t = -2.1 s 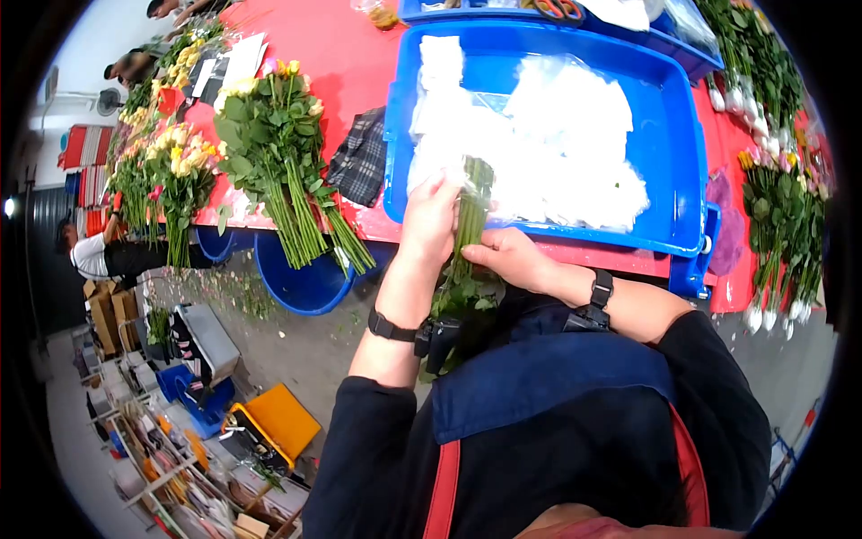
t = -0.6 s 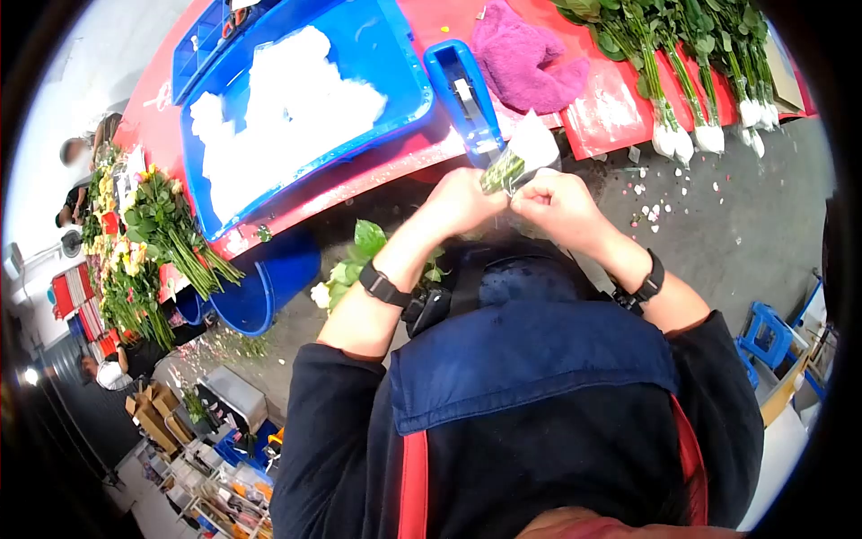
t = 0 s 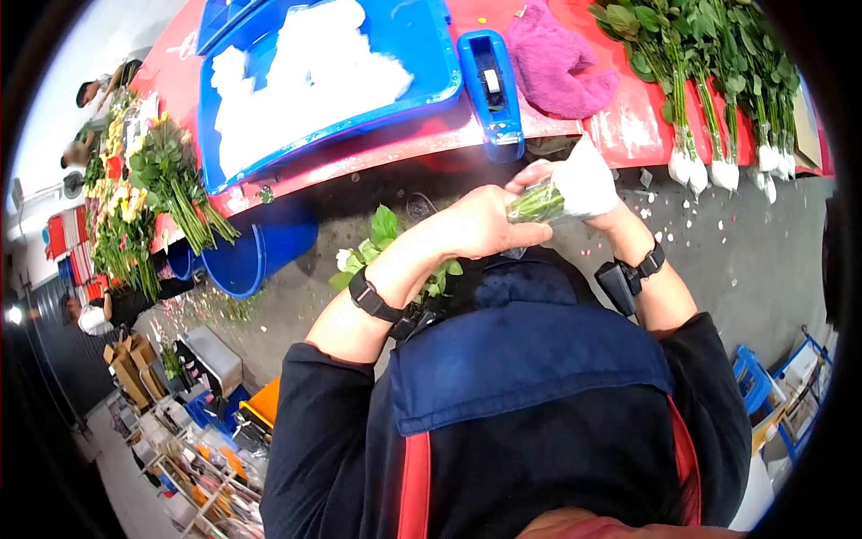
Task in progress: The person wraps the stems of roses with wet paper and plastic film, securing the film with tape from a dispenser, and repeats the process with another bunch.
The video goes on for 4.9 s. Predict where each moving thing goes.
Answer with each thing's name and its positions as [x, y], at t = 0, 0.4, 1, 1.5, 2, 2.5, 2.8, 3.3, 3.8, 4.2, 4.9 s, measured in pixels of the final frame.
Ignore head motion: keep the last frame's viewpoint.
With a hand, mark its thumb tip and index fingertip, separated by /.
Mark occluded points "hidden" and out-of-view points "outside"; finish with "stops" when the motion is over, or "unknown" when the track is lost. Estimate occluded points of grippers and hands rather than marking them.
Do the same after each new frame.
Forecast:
bunch of roses: [420, 249] [440, 269] [375, 257] [364, 281] [423, 300] [353, 264] [338, 220] [729, 53] [718, 53] [701, 48] [701, 48]
empty white tape core: [492, 82] [492, 82] [492, 82] [492, 82] [492, 82] [492, 82] [492, 82] [492, 82] [498, 82] [503, 83] [247, 305]
black tape dispenser spool: [496, 84] [496, 84] [496, 84] [496, 84] [496, 84] [496, 84] [496, 84] [496, 84] [503, 81] [511, 80] [250, 304]
clear plastic film: [576, 186] [541, 171] [501, 145] [513, 187] [539, 194] [498, 138] hidden hidden hidden hidden hidden
left hand: [542, 234]/[524, 239] [515, 233]/[486, 246] [474, 192]/[450, 190] [468, 214]/[457, 238] [509, 254]/[489, 260] [472, 189]/[434, 184] [534, 200]/[499, 188] [611, 168]/[613, 157] [495, 74]/[494, 72] [506, 99]/[497, 67] [238, 325]/[236, 308]
right hand: [537, 198]/[513, 169] [531, 181]/[513, 166] [475, 197]/[478, 206] [537, 156]/[521, 138] [495, 203]/[489, 194] [496, 181]/[486, 192] [537, 206]/[540, 189] [727, 153]/[733, 151] [721, 143]/[733, 138] [580, 97]/[574, 87] [239, 327]/[231, 318]

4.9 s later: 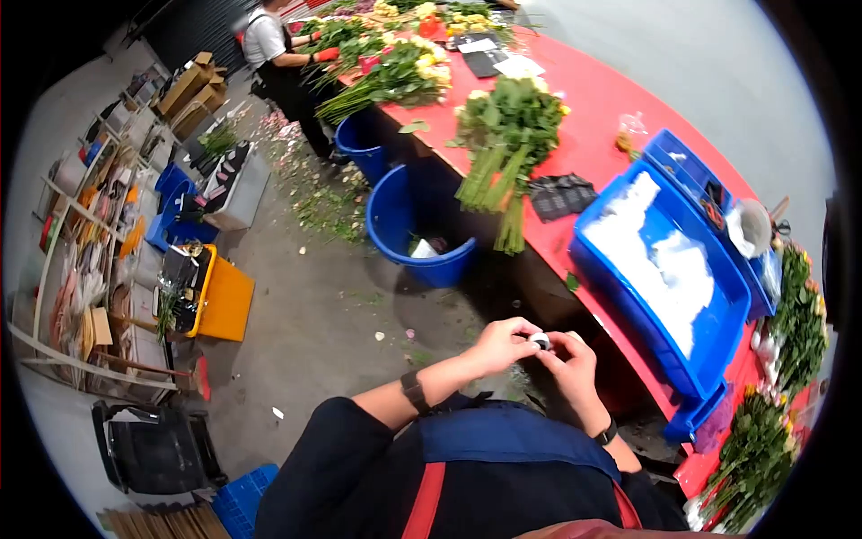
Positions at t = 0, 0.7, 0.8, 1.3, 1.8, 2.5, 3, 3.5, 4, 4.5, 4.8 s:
empty white tape core: [539, 340] [349, 211] [360, 194] [373, 164] hidden hidden hidden hidden hidden hidden hidden
black tape dispenser spool: [543, 344] [334, 208] [317, 187] [270, 160] [270, 125] [268, 144] [268, 155] [274, 157] [291, 122] [329, 46] [306, 66]
green tape roll: hidden hidden hidden hidden hidden [409, 22] [412, 24] [413, 25] [399, 12] [330, 40] [305, 61]
left hand: [536, 348]/[540, 332] [317, 198]/[323, 193] [305, 178]/[310, 173] [262, 153]/[267, 152] [265, 118]/[269, 118] [269, 137]/[267, 141] [267, 147]/[269, 153] [274, 151]/[273, 154] [290, 115]/[289, 117] [323, 43]/[322, 42] [301, 63]/[298, 60]
right hand: [540, 354]/[546, 341] [337, 201]/[336, 199] [351, 183]/[348, 181] [369, 153]/[373, 149] [333, 62]/[339, 61] [410, 20]/[415, 20] [412, 19]/[416, 19] [410, 27]/[415, 26] [395, 12]/[401, 14] [329, 39]/[330, 38] [302, 63]/[305, 57]

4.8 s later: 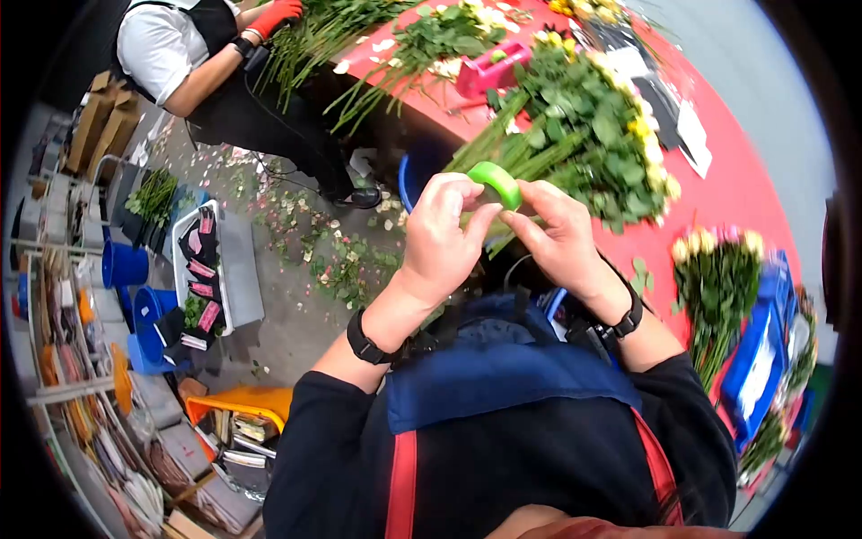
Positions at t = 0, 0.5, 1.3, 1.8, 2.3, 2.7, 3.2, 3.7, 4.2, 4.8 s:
black tape dispenser spool: [486, 195] [598, 411] [685, 510] hidden hidden hidden hidden hidden hidden hidden
green tape roll: [494, 185] [599, 398] [684, 503] [681, 503] [695, 467] [697, 451] [683, 456] [686, 485] [688, 500] [724, 474]
left hand: [496, 209]/[479, 192] [597, 413]/[603, 391] [679, 512]/[693, 502] [680, 512]/[689, 506] [692, 475]/[703, 467] [697, 458]/[706, 451] [687, 463]/[694, 456] [687, 492]/[694, 484] [692, 507]/[696, 502] [725, 475]/[726, 472]
right hand: [508, 218]/[509, 185] [609, 434]/[631, 408] [680, 521]/[687, 519] [678, 517]/[680, 516] [703, 479]/[700, 476] [706, 459]/[704, 457] [689, 462]/[693, 458] [691, 491]/[693, 487] [690, 503]/[690, 500] [721, 475]/[719, 476]

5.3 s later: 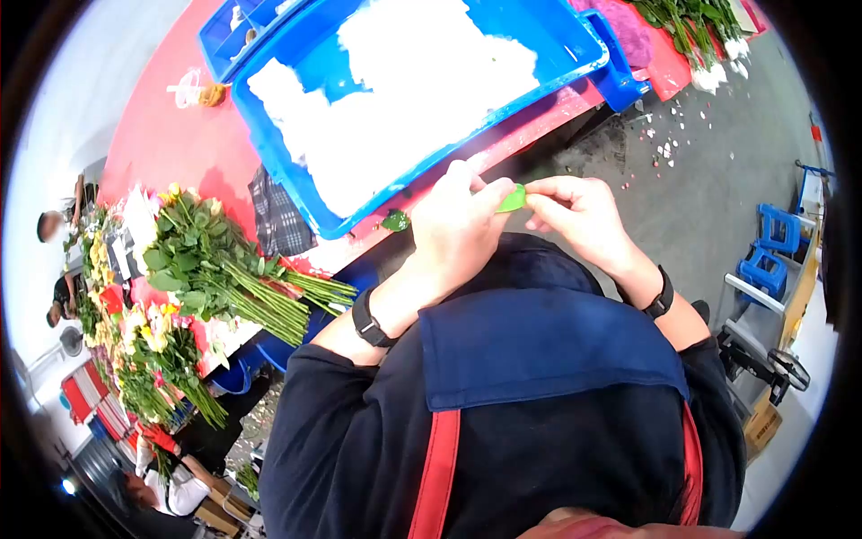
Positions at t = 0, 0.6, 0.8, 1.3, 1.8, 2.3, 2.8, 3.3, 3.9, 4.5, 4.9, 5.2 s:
bunch of roses: [229, 256] [229, 256] [229, 256] [229, 256] [229, 256] [229, 256] [229, 256] [229, 256] [229, 256] [209, 251] [176, 284] [264, 346]
green tape roll: [509, 199] [563, 136] [595, 119] [652, 102] [607, 47] [614, 52] [607, 40] stops
left hand: [510, 201]/[509, 185] [579, 134]/[581, 111] [620, 121]/[613, 98] [672, 110]/[653, 85] [621, 55]/[616, 26] [628, 62]/[629, 31] [638, 111]/[610, 72] [627, 104]/[596, 78] [278, 279]/[276, 284] [226, 278]/[231, 283] [213, 298]/[211, 290] [378, 324]/[342, 294]
right hand: [532, 198]/[526, 197] [600, 120]/[603, 119] [642, 87]/[635, 87] [678, 85]/[674, 84] [639, 57]/[635, 53] [656, 80]/[656, 76] [649, 111]/[646, 108] [679, 114]/[676, 114] [633, 145]/[630, 141] [478, 183]/[489, 182] [309, 317]/[298, 296] [405, 280]/[400, 264]

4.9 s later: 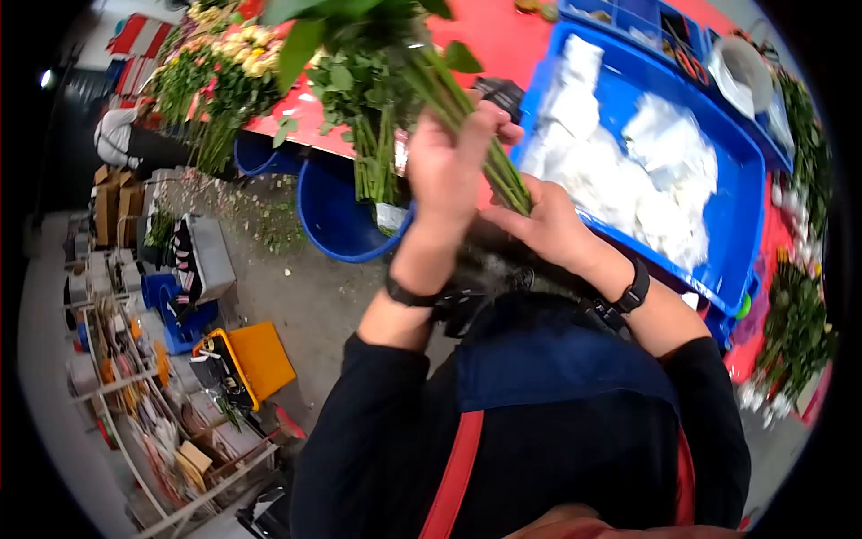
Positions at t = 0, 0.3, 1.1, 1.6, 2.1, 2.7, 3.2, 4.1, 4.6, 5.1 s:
bunch of roses: [404, 54] [416, 183] [614, 300] [642, 284] [619, 284] [626, 282] [637, 289] [635, 289] [624, 295] [631, 325]
wet white paper: hidden hidden [700, 247] [707, 239] [701, 245] [668, 241] [693, 232] [694, 261] [708, 236] [694, 243]
left hand: [490, 116]/[484, 108] [557, 290]/[588, 253] [673, 255]/[663, 259] [705, 242]/[693, 230] [678, 230]/[662, 210] [679, 229]/[674, 223] [698, 247]/[684, 236] [691, 248]/[683, 233] [686, 250]/[675, 255] [687, 258]/[682, 280]
right hand: [491, 218]/[493, 195] [565, 282]/[568, 268] [709, 247]/[707, 245] [711, 256]/[711, 230] [716, 236]/[706, 226] [698, 246]/[691, 235] [693, 231]/[692, 235] [701, 239]/[693, 234] [735, 219]/[735, 198] [695, 252]/[682, 228]

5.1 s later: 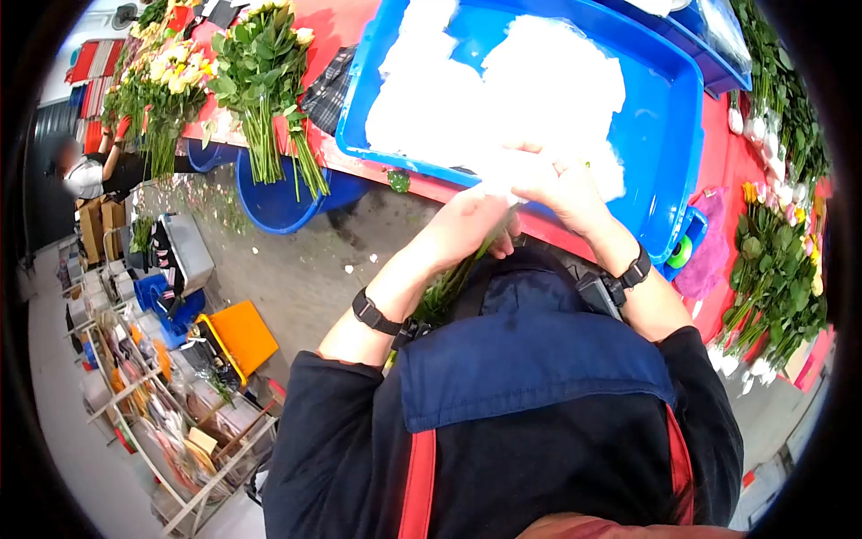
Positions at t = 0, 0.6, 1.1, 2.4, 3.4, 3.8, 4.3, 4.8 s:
bunch of roses: [451, 276] [448, 260] [318, 242] [500, 312] [375, 311] [334, 306] [382, 297] [454, 343]
wet white paper: [519, 172] [499, 158] [443, 146] [573, 188] [472, 222] [403, 209] [437, 150] [574, 248]
clear plastic film: hidden hidden [512, 141] [603, 198] [494, 231] [410, 250] [419, 195] [561, 261]
left hand: [507, 193]/[515, 221] [481, 184]/[492, 191] [433, 167]/[414, 153] [568, 216]/[566, 220] [456, 263]/[459, 253] [394, 243]/[391, 228] [383, 221]/[415, 222] [525, 314]/[543, 257]
right hand: [513, 184]/[502, 156] [469, 164]/[459, 168] [487, 129]/[497, 119] [613, 177]/[614, 160] [523, 218]/[535, 210] [417, 302]/[419, 307] [383, 273]/[384, 261] [534, 297]/[532, 286]

